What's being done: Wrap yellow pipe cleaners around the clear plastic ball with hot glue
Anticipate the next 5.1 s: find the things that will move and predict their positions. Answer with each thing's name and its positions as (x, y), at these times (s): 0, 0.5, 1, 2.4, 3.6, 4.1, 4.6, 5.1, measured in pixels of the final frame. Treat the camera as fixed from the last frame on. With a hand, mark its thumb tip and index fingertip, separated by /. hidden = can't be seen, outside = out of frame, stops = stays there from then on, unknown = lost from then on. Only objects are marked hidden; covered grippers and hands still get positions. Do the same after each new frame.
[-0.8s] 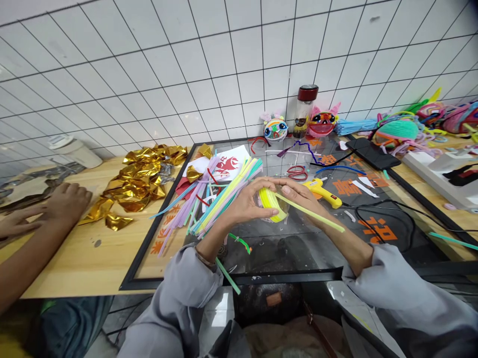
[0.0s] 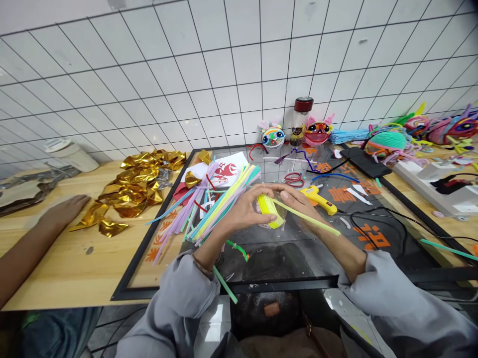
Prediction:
yellow pipe cleaner: (307, 218) (306, 217) (306, 217) (304, 210) (304, 209) (303, 208) (309, 194) (311, 197)
left hand: (276, 218)/(274, 200) (276, 218)/(273, 200) (276, 218)/(272, 199) (275, 218)/(268, 192) stops
right hand: (280, 194)/(267, 189) (280, 193)/(266, 191) (280, 194)/(266, 190) (280, 193)/(268, 190) (281, 192)/(271, 185) (278, 197)/(272, 187) (279, 199)/(276, 200) (280, 200)/(278, 202)

